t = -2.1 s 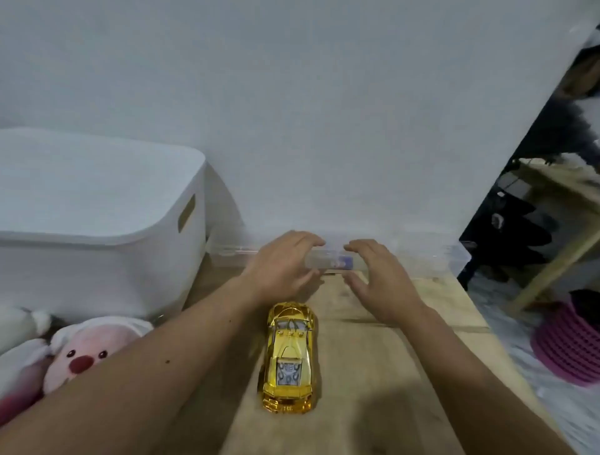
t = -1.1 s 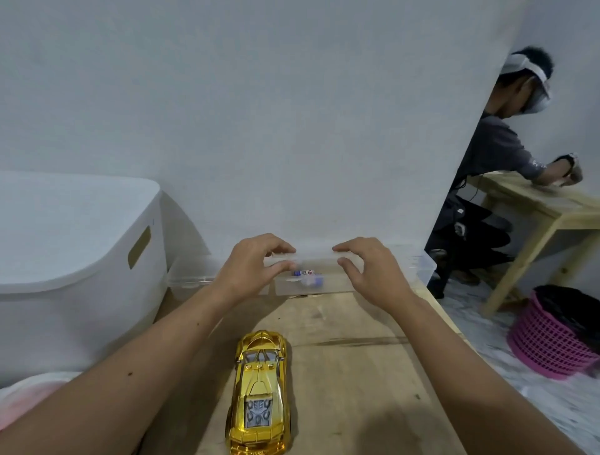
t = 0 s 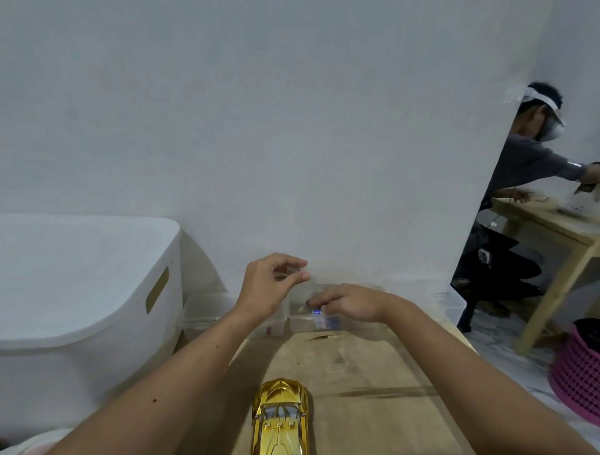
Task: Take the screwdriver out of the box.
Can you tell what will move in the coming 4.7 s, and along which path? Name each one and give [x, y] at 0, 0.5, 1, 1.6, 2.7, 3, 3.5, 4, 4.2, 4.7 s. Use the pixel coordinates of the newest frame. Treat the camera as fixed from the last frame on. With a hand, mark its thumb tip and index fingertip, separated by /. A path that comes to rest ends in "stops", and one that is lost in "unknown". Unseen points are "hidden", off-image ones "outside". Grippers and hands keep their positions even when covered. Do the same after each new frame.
bunch of blue batteries: [323, 317] [327, 314] [331, 296] [341, 389] stops
clear plastic lidded box: [330, 308] [329, 307] [321, 315] [331, 313] [349, 312] stops
clear plastic lidded box: [214, 316] [214, 316] [214, 316] [214, 316] [214, 316] [214, 316] [214, 316] [232, 327] [235, 325] [240, 317]
left hand: [307, 274]/[305, 265] [305, 274]/[303, 265] [307, 278]/[304, 268] [307, 294]/[304, 281] [303, 312]/[301, 302] [239, 327]/[235, 291] [214, 313]/[221, 306] [214, 308]/[228, 302] [219, 302]/[226, 296] [222, 288]/[227, 282]
right hand: [323, 305]/[309, 303] [321, 308]/[312, 310] [319, 301]/[308, 295] [327, 396]/[314, 368] [323, 397]/[314, 357] [291, 335]/[287, 317] [261, 324]/[263, 300] [258, 319]/[261, 302] [261, 304]/[263, 290] [264, 298]/[275, 292]

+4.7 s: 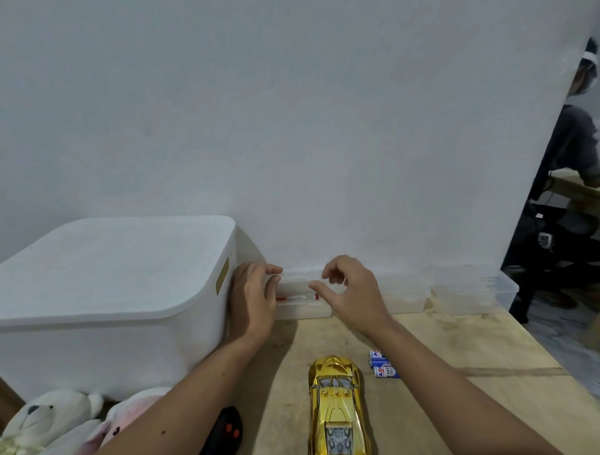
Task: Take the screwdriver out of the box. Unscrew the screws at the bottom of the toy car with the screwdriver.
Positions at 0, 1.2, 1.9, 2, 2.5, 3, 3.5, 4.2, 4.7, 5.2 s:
gold toy car: [337, 416] [337, 416] [337, 416] [337, 416] [337, 416] [337, 416] [343, 445] [291, 419] [292, 413] [291, 408]
red screwdriver with clear handle: [298, 297] [300, 305] [302, 299] [305, 296] [330, 309] [385, 351] [398, 369] [376, 353] [367, 352] [365, 346]
black battery cover: hidden hidden hidden hidden hidden hidden hidden [306, 384] [306, 378] [300, 366]
clear plastic lidded box: [298, 296] [289, 290] [292, 296] [292, 297] [300, 302] [224, 349] stops
left hand: [273, 276]/[278, 270] [278, 273]/[283, 266] [276, 270]/[281, 262] [276, 270]/[281, 263] [285, 281]/[286, 276] [396, 410]/[327, 353] [363, 419]/[312, 366] [276, 386]/[307, 377] [288, 369]/[293, 344] [275, 364]/[267, 323]
right hand: [312, 284]/[322, 278] [302, 308]/[300, 307] [302, 299]/[298, 294] [305, 297]/[300, 293] [332, 310]/[327, 304] [391, 355]/[385, 348] [404, 375]/[397, 367] [382, 355]/[372, 348] [378, 348]/[364, 344] [375, 346]/[363, 338]

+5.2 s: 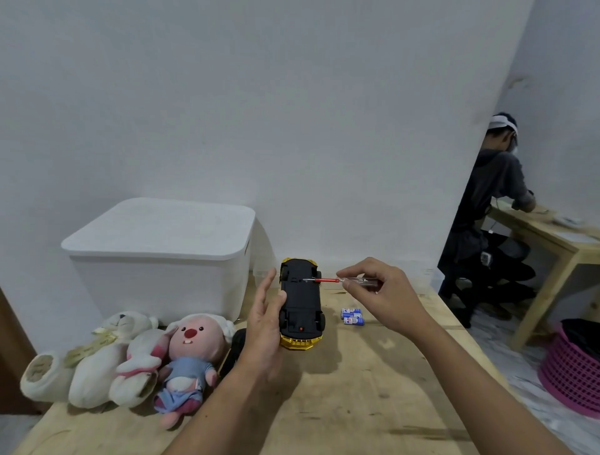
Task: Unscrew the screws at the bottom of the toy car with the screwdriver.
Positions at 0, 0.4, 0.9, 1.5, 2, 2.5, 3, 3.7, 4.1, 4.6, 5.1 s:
gold toy car: [301, 304] [301, 302] [302, 300] [301, 298] [301, 297] [304, 299] [306, 301] [309, 301] [311, 304] [313, 305] [315, 307]
red screwdriver with clear handle: [341, 281] [342, 278] [345, 280] [346, 278] [346, 279] [349, 280] [347, 275] [336, 252] [333, 254] [337, 257] [337, 258]
black battery cover: [301, 297] [303, 295] [304, 295] [303, 293] [303, 293] [306, 294] [308, 297] [310, 295] [312, 297] [314, 299] [317, 301]
left hand: [286, 294]/[282, 272] [296, 294]/[283, 267] [300, 296]/[284, 266] [300, 295]/[285, 265] [300, 293]/[284, 263] [302, 295]/[289, 263] [303, 299]/[291, 267] [302, 295]/[289, 268] [304, 297]/[290, 270] [307, 298]/[293, 272] [309, 299]/[295, 274]
right hand: [347, 282]/[340, 276] [349, 279]/[342, 275] [352, 280]/[346, 277] [353, 278]/[347, 276] [353, 279]/[347, 277] [356, 281]/[349, 279] [362, 272]/[344, 269] [342, 250]/[347, 230] [339, 243]/[346, 226] [340, 242]/[349, 232] [341, 239]/[346, 228]

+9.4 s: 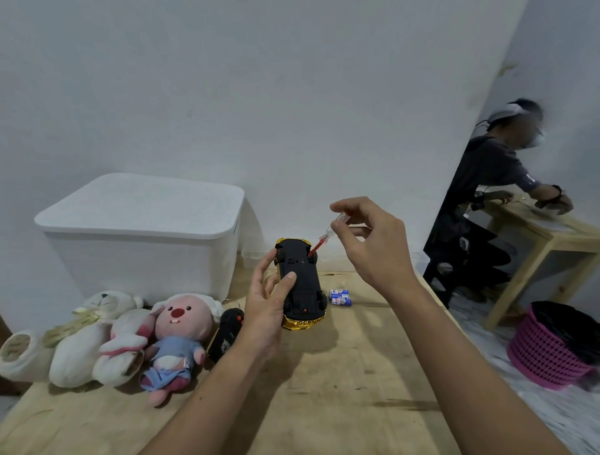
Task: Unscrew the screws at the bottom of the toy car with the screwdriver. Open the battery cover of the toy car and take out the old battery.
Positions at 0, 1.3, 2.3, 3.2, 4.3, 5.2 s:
gold toy car: [300, 283] [302, 285] [304, 283] [285, 293] [287, 305] [294, 302]
red screwdriver with clear handle: [325, 236] [325, 234] [327, 230] [336, 293] [326, 334] [326, 334]
black battery cover: [301, 276] [303, 276] [306, 275] [289, 289] [285, 300] [292, 297]
left hand: [294, 276]/[280, 250] [296, 276]/[280, 251] [299, 276]/[283, 250] [280, 288]/[264, 264] [270, 287]/[271, 269] [276, 285]/[277, 265]
right hand: [338, 223]/[336, 206] [341, 217]/[339, 204] [341, 216]/[340, 199] [342, 306]/[347, 309] [301, 289]/[298, 274] [295, 290]/[290, 276]

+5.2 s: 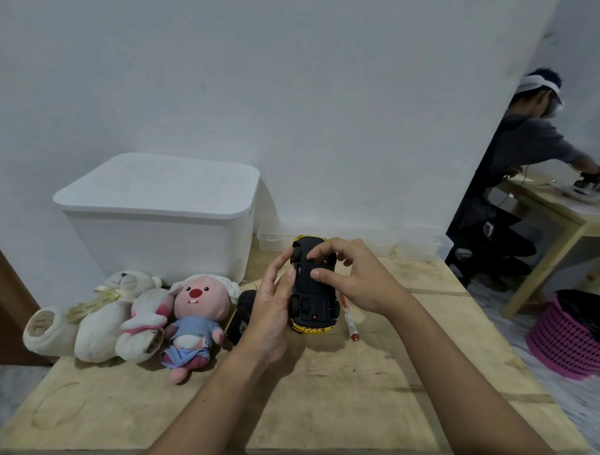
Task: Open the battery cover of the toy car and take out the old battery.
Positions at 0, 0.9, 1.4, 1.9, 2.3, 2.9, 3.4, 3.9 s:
gold toy car: [313, 285] [295, 289] [305, 295] [307, 293] [304, 297] [304, 307] [298, 306] [294, 309]
black battery cover: [314, 280] [350, 294] [368, 318] stops
left hand: [294, 267]/[295, 247] [277, 276]/[279, 257] [286, 280]/[289, 262] [289, 278]/[293, 260] [285, 273]/[293, 259] [291, 280]/[301, 265] [288, 276]/[299, 262] [288, 278]/[304, 269]
right hand: [314, 273]/[309, 258] [352, 286]/[344, 279] [364, 309]/[358, 306] [354, 292]/[351, 281] [321, 275]/[313, 261] [317, 282]/[300, 272] [320, 290]/[312, 281] [320, 291]/[310, 279]

